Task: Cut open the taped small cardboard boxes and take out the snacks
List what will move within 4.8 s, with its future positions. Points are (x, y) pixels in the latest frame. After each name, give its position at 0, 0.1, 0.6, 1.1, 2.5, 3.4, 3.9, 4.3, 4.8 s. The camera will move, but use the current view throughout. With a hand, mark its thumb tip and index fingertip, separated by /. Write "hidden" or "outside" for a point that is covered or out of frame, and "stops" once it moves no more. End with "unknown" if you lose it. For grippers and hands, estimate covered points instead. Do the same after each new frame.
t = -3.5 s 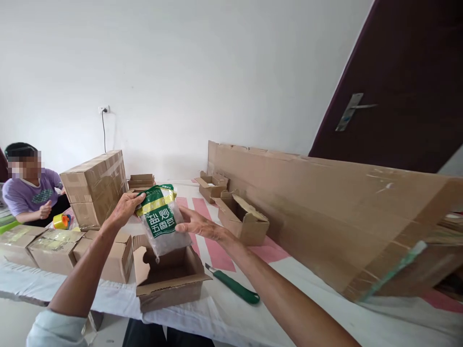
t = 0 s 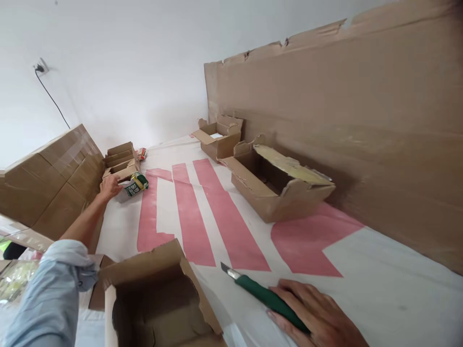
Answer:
green and clear snack bag: (132, 187) (133, 190) (127, 203) stops
small open cardboard box: (159, 304) (159, 304) (149, 268) (137, 221) (118, 195) stops
green utility knife: (266, 298) (266, 298) (266, 298) (266, 298) (261, 291) (155, 303) (147, 299) (159, 293) (172, 286)
small cardboard box with a tape strip: (98, 280) (98, 280) (98, 280) (98, 280) (128, 277) (165, 297) stops
left hand: (128, 186)/(124, 181) (129, 191)/(126, 188) (146, 317)/(151, 317) (125, 232)/(131, 224) (84, 320)/(101, 262) (105, 309)/(108, 303) (106, 309)/(109, 300) (112, 317)/(112, 303) (112, 318)/(112, 310)

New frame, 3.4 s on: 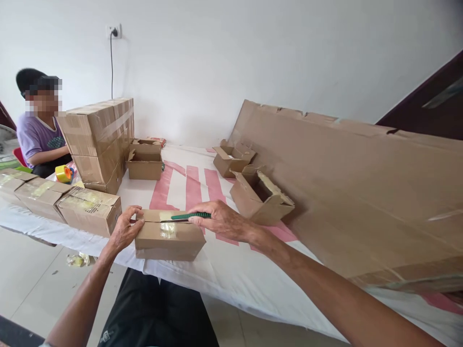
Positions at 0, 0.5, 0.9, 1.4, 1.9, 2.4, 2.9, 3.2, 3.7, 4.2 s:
green utility knife: (190, 216) (183, 214) (188, 215) (194, 217) (236, 219) (221, 250) (238, 262) stops
red snack bag: hidden hidden hidden hidden hidden hidden (170, 234) (170, 234) (170, 234) (159, 236)
left hand: (142, 219)/(142, 218) (142, 220)/(142, 217) (145, 225)/(145, 218) (145, 226)/(144, 222) (143, 217)/(145, 214) (143, 204)/(143, 207) (159, 235)/(151, 203) (156, 230)/(150, 203) (148, 231)/(147, 219) (156, 255)/(147, 216)

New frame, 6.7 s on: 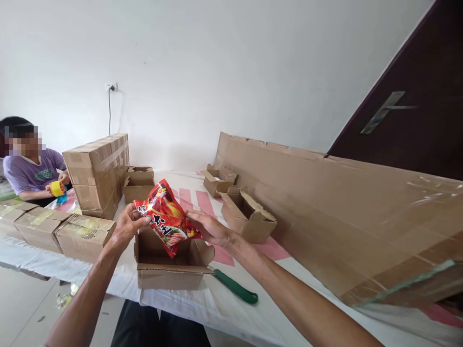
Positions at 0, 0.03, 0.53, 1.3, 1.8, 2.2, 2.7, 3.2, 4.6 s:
small cardboard box with a tape strip: (172, 262) (172, 262) (172, 262) (172, 262) (172, 262) (172, 262) (172, 262) (172, 262) (163, 231)
red snack bag: (165, 218) (165, 217) (163, 197) (162, 199) (165, 191) (152, 197) (143, 202) (146, 193) (153, 189)
left hand: (153, 218)/(146, 206) (153, 216)/(146, 205) (157, 210)/(150, 209) (158, 209)/(149, 208) (160, 205)/(154, 199) unknown
right hand: (183, 216)/(178, 219) (182, 216)/(175, 218) (170, 200)/(165, 196) (166, 202)/(165, 200) (169, 196)/(166, 192) (184, 210)/(182, 204) (223, 236)/(218, 237) (236, 251)/(232, 253) (231, 252)/(228, 253)

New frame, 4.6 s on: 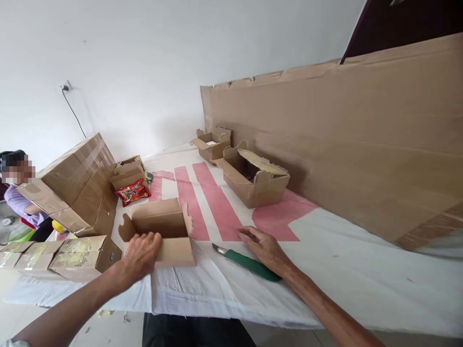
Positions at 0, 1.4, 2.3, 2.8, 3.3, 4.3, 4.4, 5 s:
green utility knife: (247, 263) (247, 263) (238, 244) (177, 252) (165, 254) (155, 258) (159, 257) (181, 240)
small cardboard box with a tape strip: (159, 233) (131, 193) stops
small heavily taped cardboard box: (83, 258) (83, 258) (145, 270) (148, 281) (145, 284) (149, 282) (149, 282) (154, 283)
right hand: (238, 233)/(236, 233) (241, 241)/(240, 241) (242, 252)/(245, 260) (171, 255)/(173, 258) (159, 257)/(162, 262) (151, 259)/(160, 259) (156, 258)/(164, 258) (176, 242)/(186, 250)

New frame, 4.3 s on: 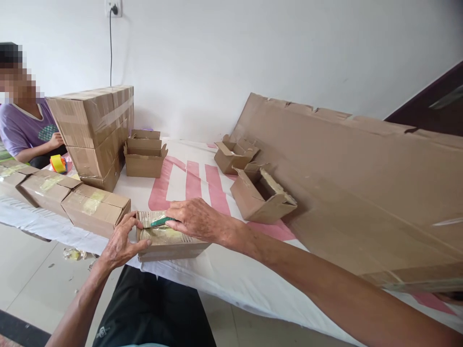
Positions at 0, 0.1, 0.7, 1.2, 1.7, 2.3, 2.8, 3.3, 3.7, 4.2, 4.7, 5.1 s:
green utility knife: (163, 222) (167, 222) (201, 214) (192, 222) (176, 225) (199, 212) (181, 221) (212, 223) (244, 231) (250, 245) (257, 263) hidden
small heavily taped cardboard box: (171, 237) (171, 237) (180, 238) (181, 237) (177, 239) (183, 238) (180, 239) (184, 238) (186, 238) (184, 233) (186, 248) (184, 250)
left hand: (147, 240)/(142, 231) (147, 240)/(141, 231) (150, 235)/(145, 231) (150, 221)/(151, 218) (151, 224)/(156, 222) (155, 223)/(163, 219) (154, 219)/(162, 220) (151, 222)/(161, 224) (153, 212)/(158, 212) (154, 202)/(150, 205) (158, 218)/(154, 219) (154, 230)/(162, 227)
right hand: (168, 220)/(174, 224) (172, 221)/(178, 223) (207, 213)/(209, 223) (199, 222)/(195, 227) (184, 225)/(189, 226) (203, 214)/(199, 218) (187, 222)/(189, 224) (218, 221)/(224, 227) (250, 236)/(243, 230) (202, 245)/(198, 222) (201, 263)/(207, 266) (182, 239)/(172, 223)

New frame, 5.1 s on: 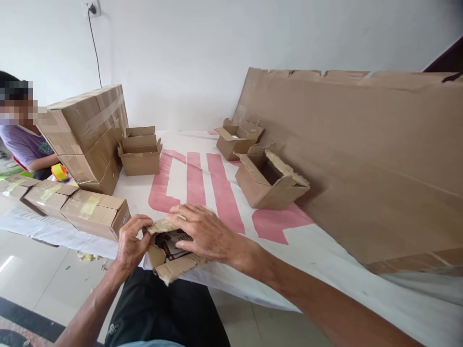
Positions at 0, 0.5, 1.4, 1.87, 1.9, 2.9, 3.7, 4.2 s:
small heavily taped cardboard box: (176, 249) (185, 264) (185, 262) (185, 260) (185, 260) (191, 261) (195, 258) (192, 255)
left hand: (148, 231)/(155, 227) (151, 242)/(153, 238) (158, 248)/(160, 246) (153, 251)/(163, 251) (154, 251)/(163, 253) (164, 262)/(172, 266) (173, 271)/(180, 278) (174, 265)/(177, 275)
right hand: (176, 237)/(165, 222) (171, 238)/(165, 238) (167, 239)/(164, 246) (172, 238)/(165, 245) (173, 238)/(165, 245) (185, 241)/(187, 257) (177, 244)/(179, 253) (170, 261)/(172, 254)

